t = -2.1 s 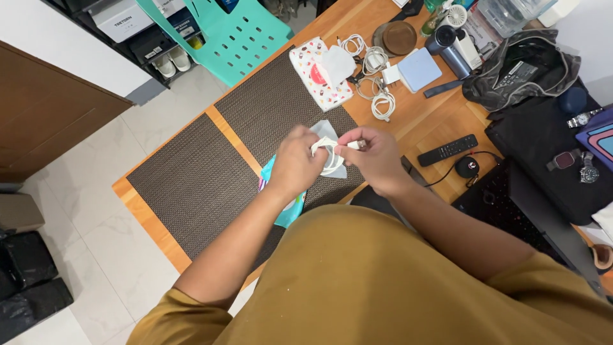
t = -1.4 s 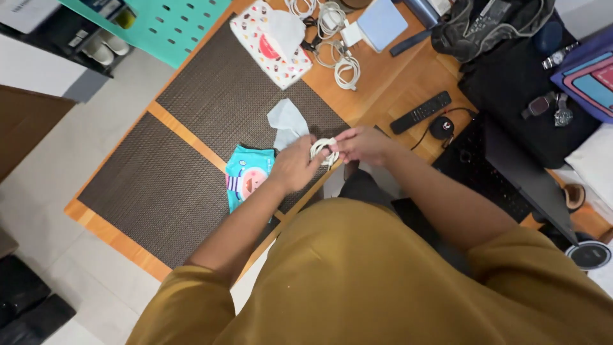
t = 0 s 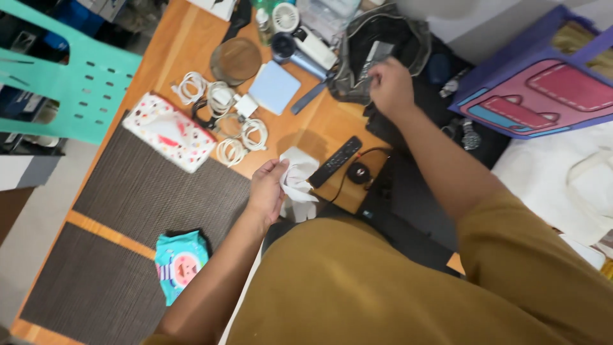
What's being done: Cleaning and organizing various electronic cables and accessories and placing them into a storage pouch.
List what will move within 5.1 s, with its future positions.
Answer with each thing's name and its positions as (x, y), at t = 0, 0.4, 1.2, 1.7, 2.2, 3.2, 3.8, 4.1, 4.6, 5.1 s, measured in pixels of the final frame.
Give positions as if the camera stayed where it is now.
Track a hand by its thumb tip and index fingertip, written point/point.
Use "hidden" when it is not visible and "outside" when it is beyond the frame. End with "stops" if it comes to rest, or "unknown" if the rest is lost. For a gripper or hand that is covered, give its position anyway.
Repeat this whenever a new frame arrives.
white wet wipe: (299, 177) (315, 168) (325, 163) (344, 131) (339, 152) (310, 159) (309, 174) (302, 172) (272, 179) (286, 174)
gray camouflage pouch: (378, 53) (378, 53) (391, 50) (386, 62) (363, 99) (346, 110) (343, 113) (337, 112) (338, 110) (335, 114)
black power adapter with cord: (376, 58) (376, 58) (381, 66) (374, 86) (364, 109) (338, 117) (332, 119) (351, 102) (414, 48) (330, 128)
left hand: (284, 162)/(287, 163) (302, 167)/(304, 163) (312, 162)/(315, 158) (358, 124)/(326, 103) (348, 112)/(329, 107) (303, 125)/(298, 115) (329, 148)/(297, 123) (319, 146)/(287, 128) (260, 167)/(268, 156) (317, 169)/(311, 144)
right hand: (375, 78)/(371, 72) (392, 62)/(370, 54) (391, 64)/(367, 50) (405, 83)/(388, 56) (371, 117)/(359, 85) (359, 127)/(342, 113) (352, 132)/(332, 106) (369, 117)/(342, 86) (419, 82)/(389, 51) (344, 147)/(333, 112)

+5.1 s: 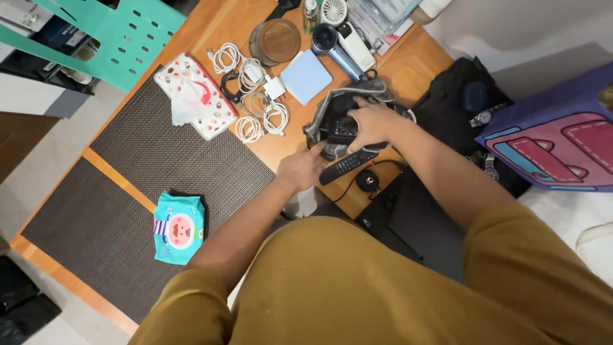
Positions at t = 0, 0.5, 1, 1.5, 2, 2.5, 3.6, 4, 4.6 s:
white wet wipe: (289, 166) (304, 165) (318, 164) (308, 136) (272, 156) (161, 251) (132, 249) (249, 198) (489, 82)
gray camouflage pouch: (352, 117) (356, 127) (363, 124) (361, 134) (361, 134) (361, 134) (361, 134) (361, 134) (380, 111)
black power adapter with cord: (345, 129) (343, 136) (371, 127) (457, 80) (279, 113) (177, 165) (173, 157) stops
left hand: (321, 167)/(322, 141) (320, 144)/(315, 117) (321, 132)/(315, 130) (294, 111)/(291, 92) (285, 151)/(267, 110) (157, 257)/(143, 214) (130, 245)/(114, 224) (247, 187)/(254, 175) (348, 145)/(343, 137)
right hand: (354, 152)/(351, 114) (356, 160)/(353, 129) (387, 156)/(372, 121) (502, 72)/(418, 77) (297, 125)/(269, 139) (146, 145)/(140, 167) (148, 207)/(154, 199) (247, 196)/(244, 180) (497, 79)/(514, 73)

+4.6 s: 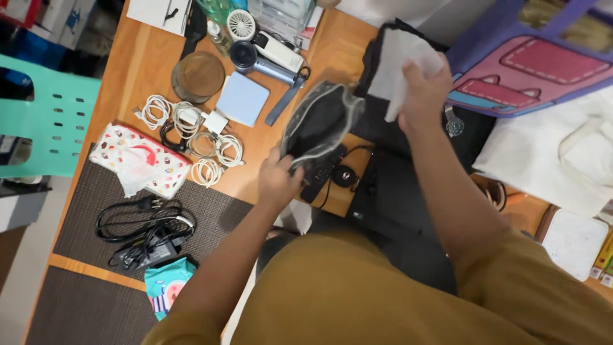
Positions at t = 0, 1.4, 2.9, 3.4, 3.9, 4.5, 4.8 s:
white wet wipe: (400, 67) (330, 37) (300, 111) (298, 105) (308, 94) (327, 33) (323, 108)
gray camouflage pouch: (321, 122) (240, 165) (207, 215) (205, 226) (218, 224) (235, 185) (259, 141)
left hand: (300, 169)/(292, 163) (229, 198)/(222, 199) (189, 254)/(182, 254) (186, 266)/(180, 266) (197, 262)/(190, 262) (213, 215)/(205, 216) (245, 168)/(235, 168)
right hand: (406, 63)/(419, 52) (318, 35)/(339, 14) (292, 125)/(299, 105) (281, 125)/(288, 95) (281, 113)/(299, 91) (316, 59)/(325, 25) (306, 135)/(312, 111)

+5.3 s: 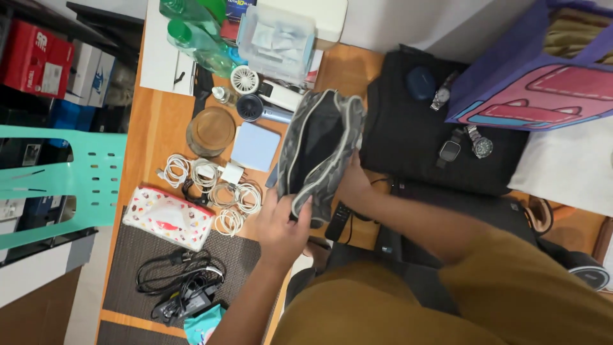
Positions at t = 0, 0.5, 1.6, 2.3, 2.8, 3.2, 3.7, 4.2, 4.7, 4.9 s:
white wet wipe: (350, 143) (362, 142) (380, 146) hidden hidden (328, 96) (323, 126) (317, 164) (257, 316) outside
gray camouflage pouch: (321, 153) (317, 184) (357, 90) (348, 95) (346, 99) (344, 104) (346, 99) (356, 90) stops
left hand: (308, 198)/(297, 196) (311, 235)/(303, 234) (355, 163)/(334, 126) (329, 172)/(300, 127) (335, 171)/(301, 131) (338, 174)/(310, 131) (340, 171)/(307, 133) (320, 178)/(298, 160) (242, 306)/(253, 309) outside
right hand: (345, 116)/(356, 95) (336, 173)/(339, 167) (376, 114)/(373, 120) (326, 156)/(328, 149) (337, 152)/(339, 142) (328, 90)/(329, 80) (336, 110)/(341, 104) (325, 160)/(325, 155) (237, 290)/(228, 283) (199, 340)/(167, 317)

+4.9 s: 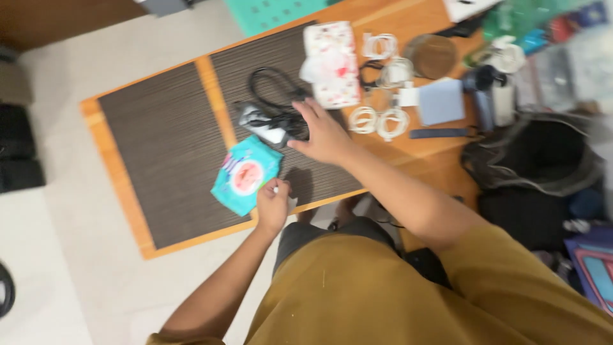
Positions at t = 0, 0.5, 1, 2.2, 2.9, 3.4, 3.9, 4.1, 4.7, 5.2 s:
coiled white cable: (392, 124) (392, 124) (392, 124) (392, 124) (392, 124) (392, 124) (392, 124) (392, 124) (384, 122) (376, 140)
white wet wipe: (285, 198) (228, 202) (215, 203) hidden (534, 146) (559, 140) (561, 151) (519, 154) (350, 142) (353, 134)
gray camouflage pouch: (532, 153) (532, 153) (532, 153) (524, 156) (521, 155) (541, 154) (545, 157) (536, 157) (525, 159) (525, 159)
black power adapter with cord: (268, 117) (268, 107) (270, 109) outside (584, 145) (571, 142) (534, 147) (535, 146) stops
left hand: (284, 184)/(288, 193) (237, 194)/(241, 200) (224, 196)/(229, 201) (499, 171)/(542, 144) (530, 155)/(554, 119) (563, 143)/(582, 117) (547, 157)/(590, 132) (514, 162)/(530, 150) (354, 140)/(351, 123) (356, 134)/(351, 129)
right hand: (292, 144)/(297, 103) (268, 138)/(264, 77) (266, 135)/(286, 102) outside (561, 143)/(560, 145) (598, 135)/outside (565, 134)/(594, 147) (576, 144)/(599, 149) (374, 146)/(379, 133) (377, 147)/(382, 143)

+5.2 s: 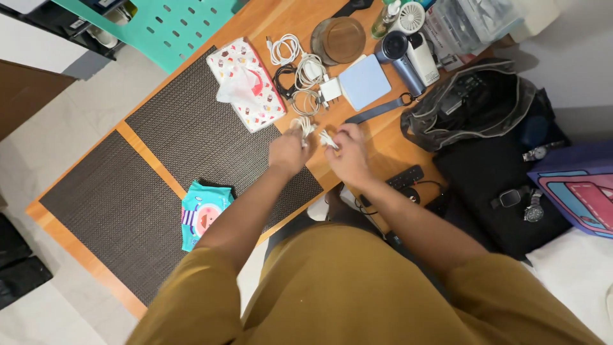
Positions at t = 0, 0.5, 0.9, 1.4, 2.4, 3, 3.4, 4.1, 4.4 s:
coiled white cable: (303, 127) (374, 135) (467, 93) (463, 97) (454, 103) (454, 103) hidden hidden hidden
coiled white cable: (329, 140) (385, 132) (471, 90) (467, 94) (459, 100) (459, 100) hidden hidden hidden
white wet wipe: (304, 144) (368, 177) (388, 136) (343, 136) hidden (375, 154) (407, 149) (383, 146) (333, 109)
coiled black cable: (285, 81) (285, 81) (285, 81) (285, 81) (287, 92) (386, 139) (456, 100) hidden hidden
coiled beige cable: (306, 102) (306, 102) (306, 102) (306, 102) (329, 137) (397, 134) (461, 91) hidden hidden
left hand: (306, 142)/(300, 139) (380, 159)/(384, 157) (400, 136)/(407, 126) (351, 137)/(353, 130) (299, 117)/(287, 94) (385, 154)/(385, 132) (415, 150)/(422, 130) (390, 146)/(391, 135) (338, 104)/(331, 99)
right hand: (328, 149)/(332, 143) (380, 130)/(389, 113) (465, 95)/(495, 71) (454, 110)/(460, 93) (326, 144)/(329, 140) (408, 122)/(400, 123) (463, 116)/(472, 104) (444, 115)/(449, 106) (453, 120)/(458, 106)

